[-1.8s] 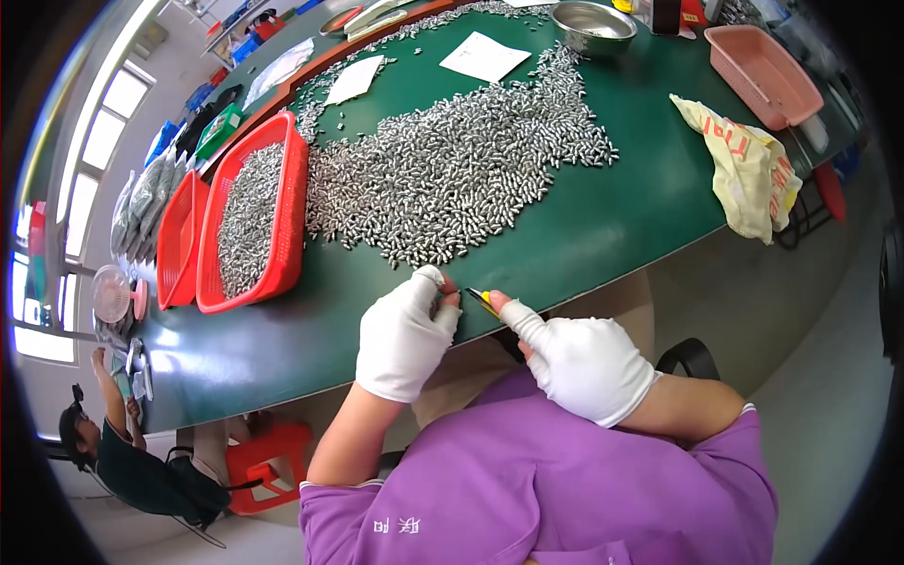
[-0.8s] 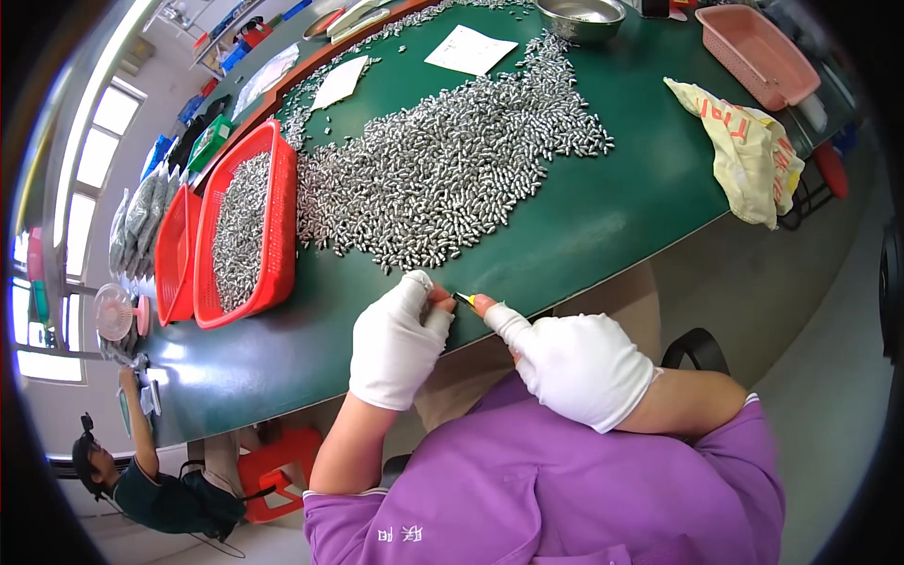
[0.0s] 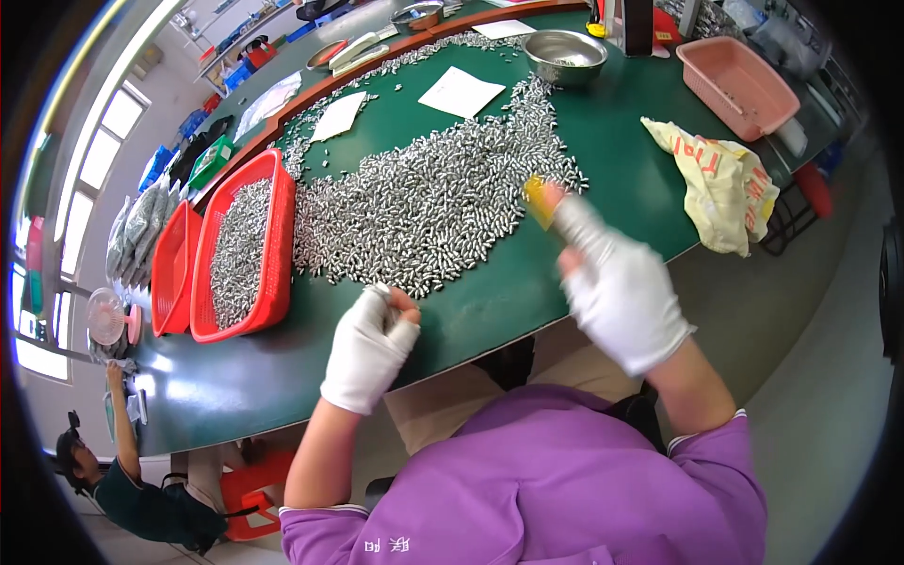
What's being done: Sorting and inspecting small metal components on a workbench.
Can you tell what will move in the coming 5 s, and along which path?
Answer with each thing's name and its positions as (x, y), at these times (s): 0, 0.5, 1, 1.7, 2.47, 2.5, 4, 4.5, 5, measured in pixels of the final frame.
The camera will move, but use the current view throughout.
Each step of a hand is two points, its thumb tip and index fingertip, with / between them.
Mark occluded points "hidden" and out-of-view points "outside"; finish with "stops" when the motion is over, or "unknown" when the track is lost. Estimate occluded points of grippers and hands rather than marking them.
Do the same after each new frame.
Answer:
yellow utility knife: (540, 203) (583, 161) (609, 137) stops
handful of small silver metal pieces: (398, 309) (359, 217) (389, 223) (386, 225) (405, 220) stops
left hand: (411, 314)/(406, 313) (353, 201)/(361, 216) (379, 211)/(389, 225) (376, 215)/(392, 214) (401, 221)/(406, 219) stops
right hand: (573, 256)/(553, 185) (550, 144)/(538, 128) (454, 189)/(451, 181) (437, 198)/(432, 186) (415, 222)/(405, 206) (416, 220)/(406, 205) (417, 218)/(411, 204) (421, 219)/(413, 204) (423, 214)/(418, 203)

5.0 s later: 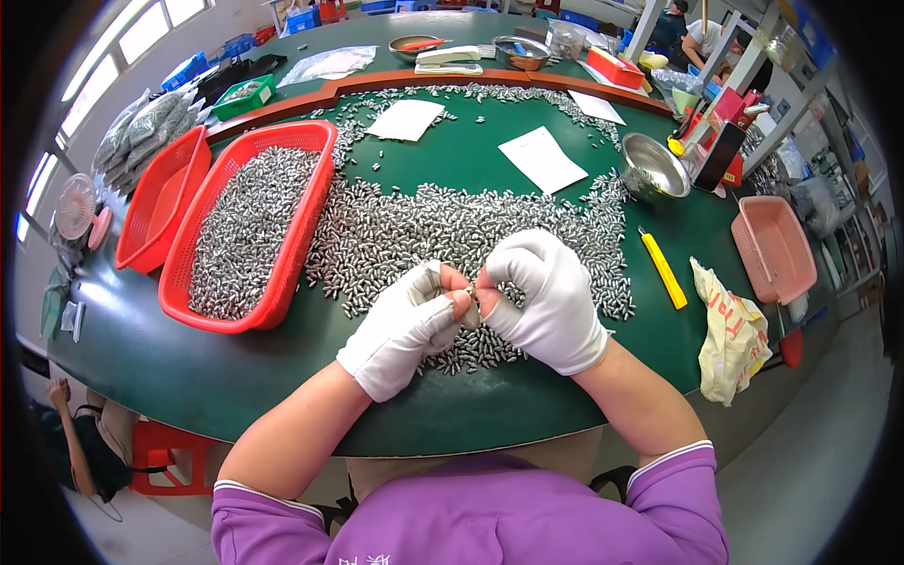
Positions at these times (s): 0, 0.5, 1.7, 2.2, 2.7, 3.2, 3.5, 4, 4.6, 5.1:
yellow utility knife: (662, 270) (662, 270) (662, 270) (662, 270) (669, 277) (488, 422) (484, 421) (479, 422) (636, 317) (676, 272)
handful of small silver metal pieces: (470, 290) (465, 288) (467, 289) (449, 280) (448, 401) (458, 403) (460, 404) (459, 408) (441, 402) (441, 399)
left hand: (469, 293)/(462, 290) (465, 287)/(460, 287) (466, 294)/(463, 295) (448, 280)/(446, 279) (447, 409)/(441, 402) (447, 411)/(447, 400) (451, 411)/(449, 405) (449, 413)/(440, 416) (439, 405)/(432, 402) (436, 402)/(433, 399)
right hand: (486, 290)/(492, 281) (546, 203)/(556, 190) (481, 290)/(479, 271) (677, 241)/(681, 228) (679, 313)/(663, 292) (520, 469)/(506, 417) (517, 470)/(499, 418) (515, 473)/(498, 416) (643, 380)/(657, 319) (673, 286)/(691, 255)

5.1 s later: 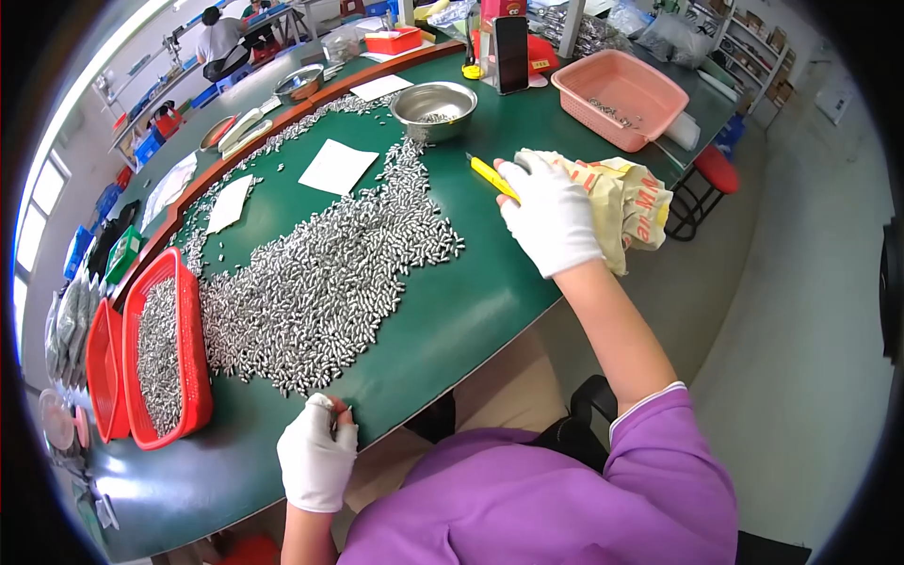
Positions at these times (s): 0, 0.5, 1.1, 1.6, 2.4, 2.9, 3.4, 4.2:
pale yellow cloth with red lettering: (616, 202) (607, 122) (570, 142) stops
handful of small silver metal pieces: (346, 411) (350, 408) (323, 400) (290, 318) (294, 319) (289, 321) (287, 320) (295, 325)
left hand: (344, 416)/(338, 414) (346, 411)/(341, 413) (319, 404)/(315, 404) (290, 318)/(288, 322) (283, 321)/(299, 329) (281, 318)/(298, 324) (281, 318)/(296, 319) (288, 321)/(302, 322)
right hand: (504, 196)/(503, 158) (631, 133)/(636, 116) (567, 150)/(578, 117) (310, 253)/(300, 243) (309, 324)/(301, 311) (333, 294)/(319, 277) (318, 294)/(312, 281) (323, 292)/(310, 279)

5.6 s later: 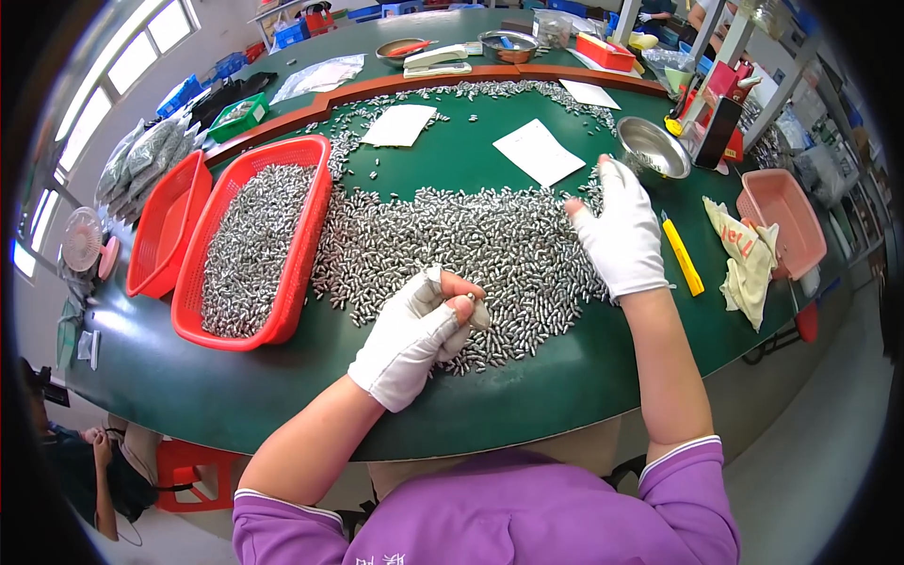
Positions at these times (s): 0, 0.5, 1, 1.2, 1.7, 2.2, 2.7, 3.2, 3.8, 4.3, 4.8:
handful of small silver metal pieces: (470, 297) (469, 297) (469, 296) (452, 287) (446, 291) (475, 306) (473, 299) (450, 289) (443, 290) (470, 296) (466, 295)
left hand: (472, 298)/(471, 294) (464, 295)/(465, 296) (460, 293)/(463, 294) (451, 284)/(455, 287) (437, 279)/(449, 272) (469, 302)/(475, 300) (469, 301)/(471, 302) (451, 280)/(461, 286) (433, 273)/(448, 281) (468, 293)/(469, 299) (464, 292)/(464, 300)
right hand: (580, 185)/(597, 163) (487, 305)/(481, 277) (485, 302)/(483, 281) (526, 234)/(528, 224) (512, 271)/(515, 259) (482, 306)/(485, 280) (483, 302)/(475, 280) (498, 275)/(498, 260) (491, 281)/(489, 266) (481, 301)/(478, 280) (480, 300)/(478, 282)

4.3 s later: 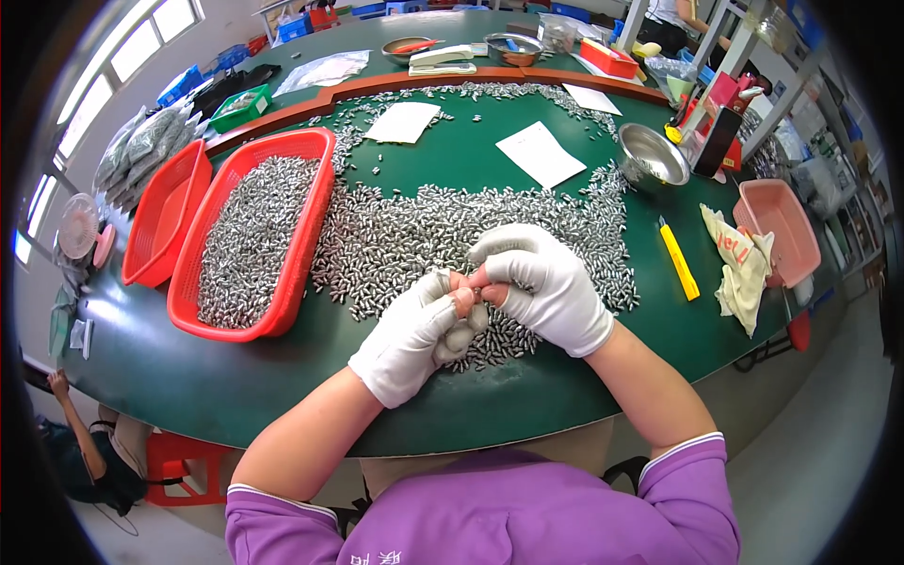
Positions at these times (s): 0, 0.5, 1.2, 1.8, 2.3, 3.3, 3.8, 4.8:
yellow utility knife: (679, 260) (679, 260) (679, 260) (679, 260) (679, 260) (679, 260) (679, 260) (663, 303)
handful of small silver metal pieces: (473, 292) (469, 292) (441, 284) (478, 296) (466, 287) (476, 298) (460, 288) (451, 395)
left hand: (471, 290)/(471, 296) (468, 288)/(467, 296) (434, 264)/(448, 267) (474, 293)/(475, 297) (466, 285)/(468, 295) (474, 296)/(467, 298) (458, 281)/(463, 292) (449, 387)/(442, 385)
right hand: (484, 298)/(482, 277) (483, 297)/(483, 279) (492, 297)/(495, 285) (480, 299)/(486, 278) (484, 300)/(483, 280) (484, 303)/(497, 290) (595, 168)/(611, 160) (635, 324)/(654, 280)

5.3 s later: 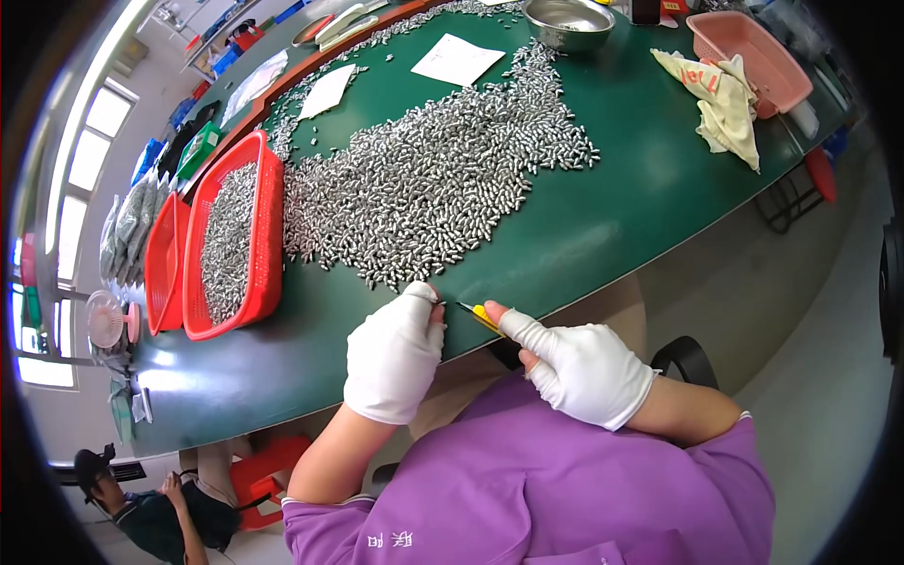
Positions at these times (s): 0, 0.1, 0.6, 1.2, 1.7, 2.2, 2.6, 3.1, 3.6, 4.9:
yellow utility knife: (487, 319) (481, 318) (474, 316) (474, 319) (513, 231) (557, 134) (580, 82) stops
handful of small silver metal pieces: (442, 302) (442, 302) (446, 304) (449, 309) (434, 301) (355, 199) (362, 211) (371, 213) (387, 217) (384, 196)
left hand: (434, 312)/(428, 304) (435, 311)/(428, 304) (442, 313)/(431, 311) (444, 316)/(433, 316) (432, 307)/(422, 300) (348, 191)/(359, 206) (354, 199)/(368, 218) (352, 196)/(377, 210) (374, 210)/(397, 217) (372, 180)/(399, 197)
right hand: (528, 360)/(493, 300) (523, 361)/(489, 301) (517, 371)/(489, 299) (523, 375)/(490, 302) (563, 280)/(527, 206) (558, 94)/(547, 73) (432, 177)/(432, 170) (404, 203)/(406, 184) (405, 219)/(390, 199) (399, 197)/(393, 183)

